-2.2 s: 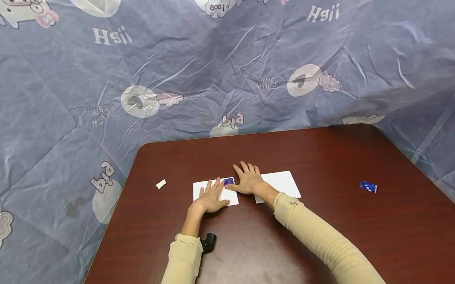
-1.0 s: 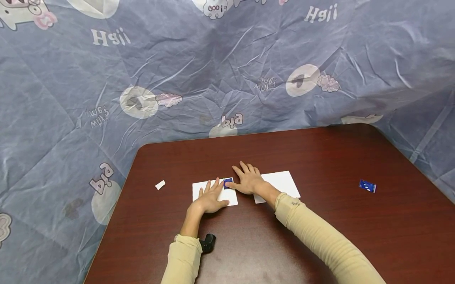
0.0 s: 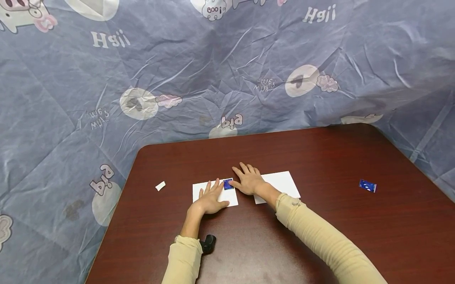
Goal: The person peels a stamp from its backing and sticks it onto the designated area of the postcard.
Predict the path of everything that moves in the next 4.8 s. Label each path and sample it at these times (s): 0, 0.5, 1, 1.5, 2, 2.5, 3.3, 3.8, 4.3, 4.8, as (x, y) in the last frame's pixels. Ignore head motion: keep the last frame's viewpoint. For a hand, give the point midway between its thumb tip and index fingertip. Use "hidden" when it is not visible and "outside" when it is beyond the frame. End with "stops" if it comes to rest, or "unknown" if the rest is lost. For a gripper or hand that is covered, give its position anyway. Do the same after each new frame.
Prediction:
right hand: (236, 174) (236, 174) (237, 173) (243, 169) (261, 156) (286, 149) (330, 155) (361, 170) (373, 188) (378, 187)

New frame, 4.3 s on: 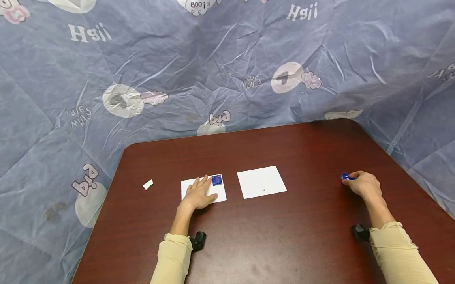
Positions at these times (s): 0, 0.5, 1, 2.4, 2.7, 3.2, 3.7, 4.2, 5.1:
blue patterned stamp: (348, 177) (349, 177) (345, 181) (329, 170) (309, 164) (272, 158) (245, 160) (236, 166) (232, 174)
right hand: (354, 179) (358, 178) (356, 180) (335, 168) (316, 161) (278, 155) (250, 157) (241, 162) (233, 170)

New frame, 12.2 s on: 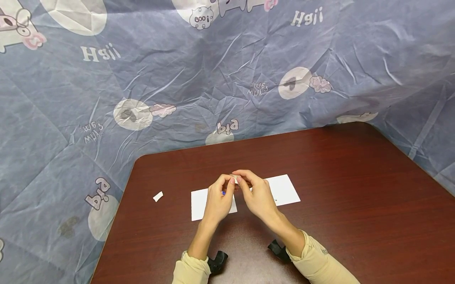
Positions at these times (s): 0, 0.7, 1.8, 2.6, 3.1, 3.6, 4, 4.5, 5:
blue patterned stamp: (237, 180) (237, 180) (238, 180) (238, 179) (239, 179) (241, 176) stops
white stamp backing paper: (235, 181) (236, 181) (236, 181) (236, 181) (237, 181) (238, 182) (234, 177) (224, 171) (211, 165)
left hand: (240, 182) (240, 182) (241, 182) (242, 183) (242, 183) (239, 182) (235, 180) (226, 176) (213, 172)
right hand: (240, 177) (241, 176) (241, 176) (242, 175) (243, 175) (248, 171) stops

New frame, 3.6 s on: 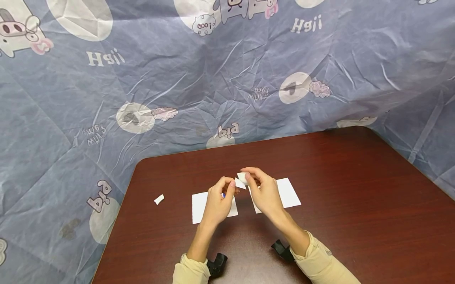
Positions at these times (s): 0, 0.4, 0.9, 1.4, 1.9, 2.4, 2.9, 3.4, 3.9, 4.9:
white stamp backing paper: (240, 184) (235, 179) (225, 173) (212, 167) (198, 164) (184, 165) (175, 169) (170, 178) (167, 185) hidden
left hand: (240, 184) (236, 182) (227, 179) (214, 174) (201, 171) (189, 171) (182, 174) (177, 181) (175, 186) (170, 191)

